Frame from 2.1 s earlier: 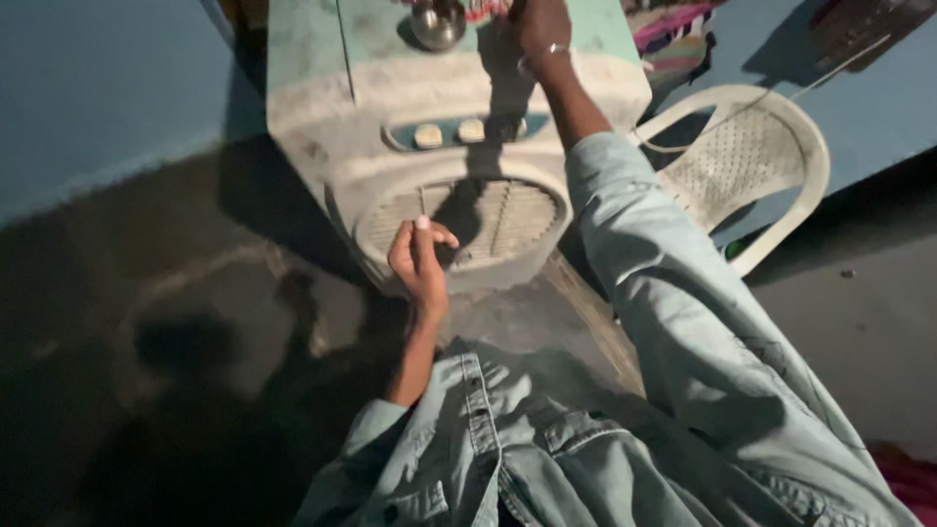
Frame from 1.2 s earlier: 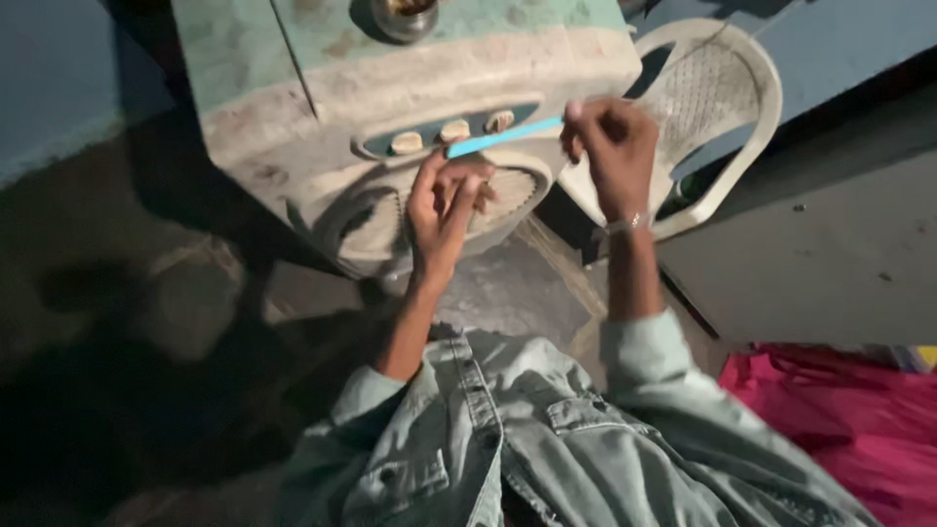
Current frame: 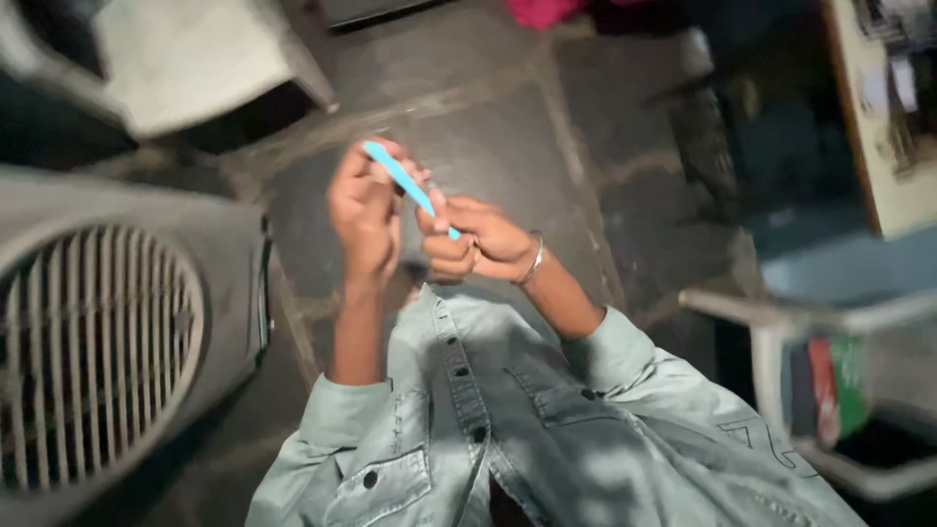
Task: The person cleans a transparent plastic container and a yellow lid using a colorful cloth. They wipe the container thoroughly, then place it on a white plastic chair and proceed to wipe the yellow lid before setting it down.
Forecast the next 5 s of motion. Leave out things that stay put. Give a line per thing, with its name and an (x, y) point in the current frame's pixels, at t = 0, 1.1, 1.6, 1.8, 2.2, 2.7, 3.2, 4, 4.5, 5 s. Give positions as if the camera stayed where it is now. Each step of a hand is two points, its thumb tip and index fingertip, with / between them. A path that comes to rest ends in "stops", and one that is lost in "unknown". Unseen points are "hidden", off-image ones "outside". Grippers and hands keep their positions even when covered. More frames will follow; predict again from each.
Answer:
light blue pen: (411, 189) (828, 12) (898, 63) (910, 54) (906, 54) (911, 44) stops
left hand: (382, 161)/(389, 147) outside (854, 54)/(856, 56) (876, 55)/(869, 64) (874, 60)/(865, 55) (866, 51)/(857, 58) (688, 119)/(660, 109) (454, 271)/(465, 234) (366, 291)/(372, 252) (238, 341)/(256, 298)
right hand: (442, 196)/(451, 230) (810, 54)/(790, 59) (903, 88)/(901, 91) (895, 115)/(889, 112) (907, 132)/(899, 126) (894, 94)/(864, 99) (687, 101)/(633, 130) (465, 227)/(475, 245) (367, 247)/(390, 255) (249, 298)/(284, 298)

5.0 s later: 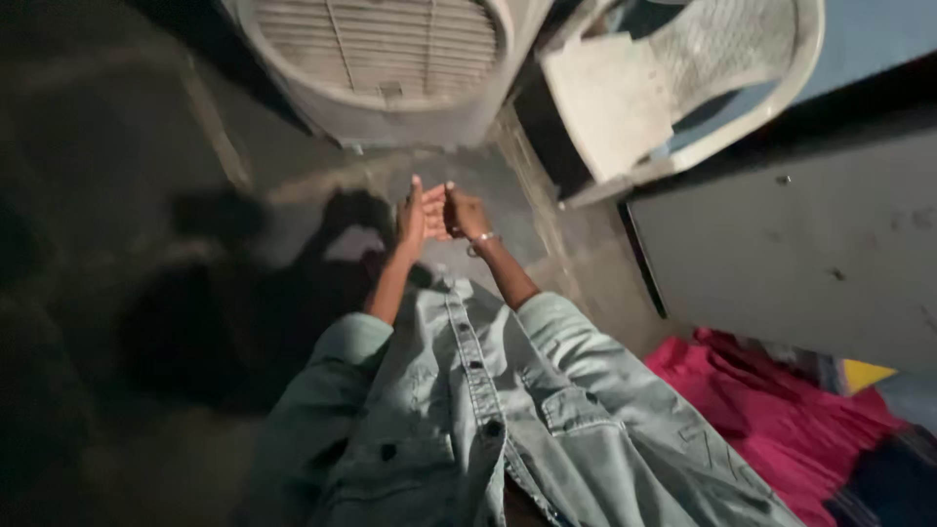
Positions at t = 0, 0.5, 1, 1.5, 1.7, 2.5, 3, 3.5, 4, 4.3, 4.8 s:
thin rubber band: hidden hidden hidden hidden hidden (445, 173) (516, 358) outside outside outside outside
left hand: (413, 178)/(447, 189) (316, 106)/(345, 114) (412, 96)/(412, 105) (414, 64)/(417, 72) (420, 71)/(423, 79) (441, 169)/(449, 173) (524, 349)/(514, 347) outside outside outside outside
right hand: (451, 185)/(449, 213) (438, 34)/(438, 26) unknown

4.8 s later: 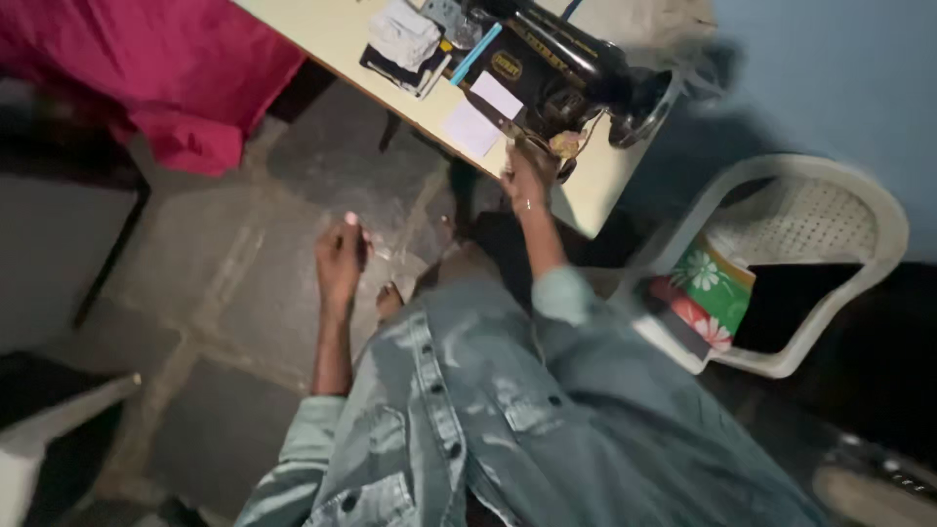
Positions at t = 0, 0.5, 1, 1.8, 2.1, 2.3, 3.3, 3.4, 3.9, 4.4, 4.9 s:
thin rubber band: (372, 246) (396, 221) hidden hidden hidden hidden hidden hidden (297, 236) (313, 259) (327, 279)
colorful yellow and pink cloth: (565, 143) (565, 143) (580, 146) (216, 327) (129, 280) (44, 235) (389, 192) (411, 209) (548, 154) hidden hidden
left hand: (357, 221)/(369, 243) (376, 198)/(389, 212) (394, 197)/(404, 208) (179, 346)/(202, 323) (96, 297)/(96, 285) (15, 238)/(22, 224) (209, 136)/(244, 141) (223, 149)/(255, 152) (283, 221)/(297, 216) (373, 287)/(381, 279) (308, 275)/(317, 266)
right hand: (513, 149)/(514, 151) (523, 145)/(518, 140) (574, 155)/(579, 151) (219, 300)/(218, 302) (88, 230)/(100, 237) (38, 217)/outside (392, 195)/(386, 199) (412, 205)/(406, 213) (565, 148)/(562, 162) (510, 205)/(508, 214) (333, 269)/(328, 262)

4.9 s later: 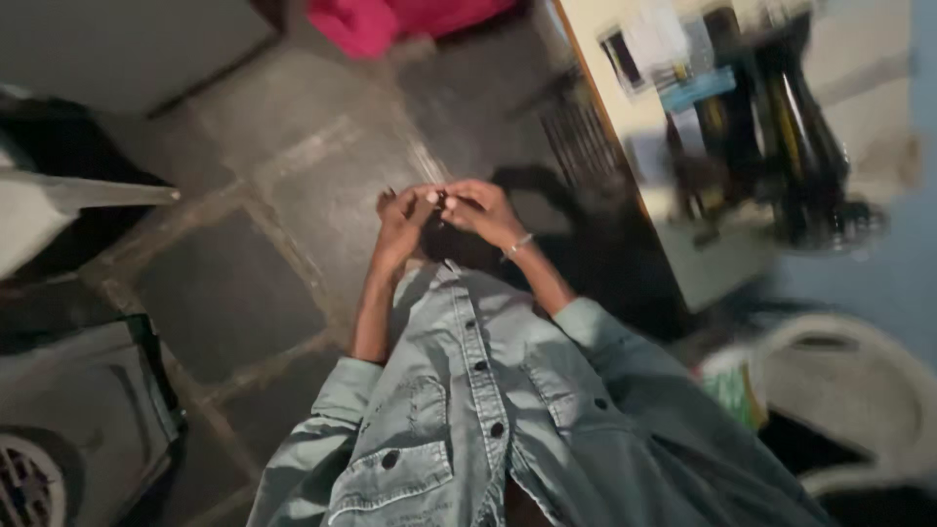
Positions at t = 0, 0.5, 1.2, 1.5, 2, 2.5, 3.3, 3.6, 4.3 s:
thin rubber band: (441, 208) (248, 50) hidden hidden hidden hidden hidden hidden hidden
white plastic chair: (37, 212) (37, 212) (37, 212) (37, 212) (15, 54) (15, 139) (70, 207) (135, 163) (125, 86)
left hand: (432, 195)/(440, 191) (223, 25)/(243, 24) (79, 107)/(91, 102) (46, 125)/(58, 125) (24, 149)/(29, 160) outside (123, 321)/(119, 334) (149, 275)/(127, 286) (234, 122)/(223, 113)
right hand: (451, 202)/(446, 193) (299, 1)/(296, 1) (135, 58)/(139, 61) (118, 44)/(124, 25) (170, 61)/(203, 23) (147, 98)/(168, 52) (226, 138)/(218, 108) (292, 134)/(294, 110) outside

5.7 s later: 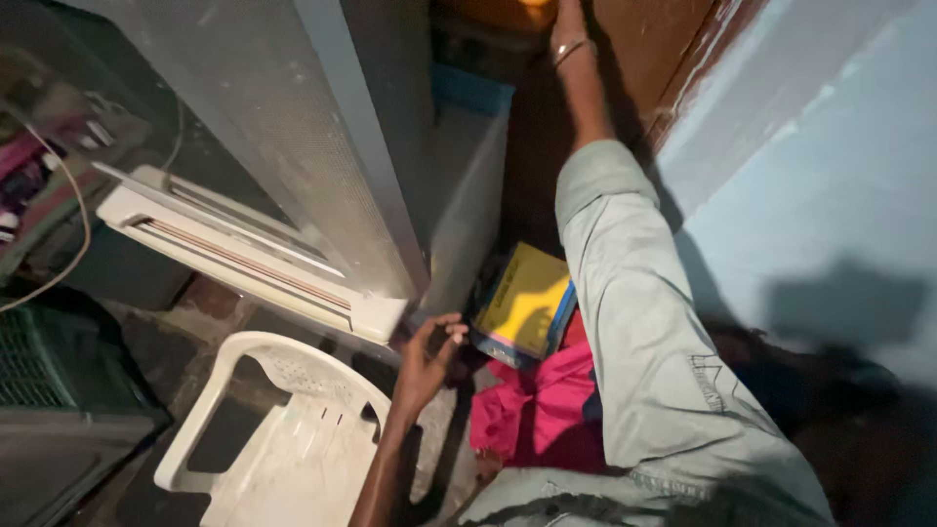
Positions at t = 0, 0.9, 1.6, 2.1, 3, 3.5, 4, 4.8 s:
container with yellow-orange lid: hidden (562, 65) (494, 458) (330, 432) stops
transparent plastic container: hidden (516, 128) (417, 476) (277, 509) (292, 507) stops
blue plastic box: (471, 91) hidden hidden hidden hidden (486, 96) (560, 135) (320, 499)
left hand: (458, 337)/(457, 319) (491, 122)/(511, 123) (424, 477)/(409, 473) (261, 525)/outside (341, 474)/(342, 463) (318, 436)/(319, 430) (324, 442)/(327, 434) outside

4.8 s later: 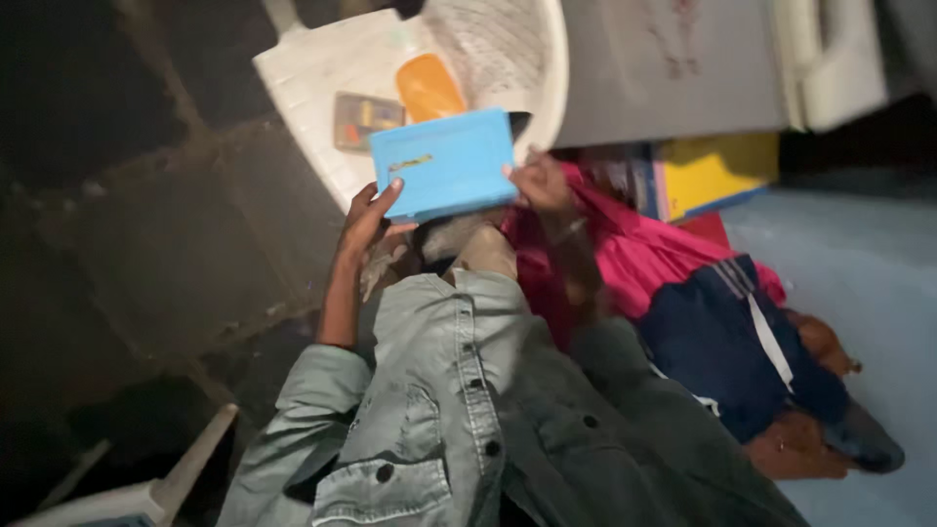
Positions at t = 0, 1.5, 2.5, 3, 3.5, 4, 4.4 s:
colorful yellow and pink cloth: hidden hidden hidden outside (94, 336) (83, 234) (189, 262)
blue plastic box: (444, 164) (318, 60) stops
left hand: (393, 180)/(394, 181) (389, 236)/(408, 220) (279, 496)/(284, 488) outside (88, 328)/(102, 330) (35, 160)/(50, 163) (163, 271)/(184, 254)
right hand: (514, 173)/(521, 155) (434, 234)/(403, 198) outside outside (108, 380)/(146, 355) (114, 275)/(136, 266) (174, 279)/(220, 266)

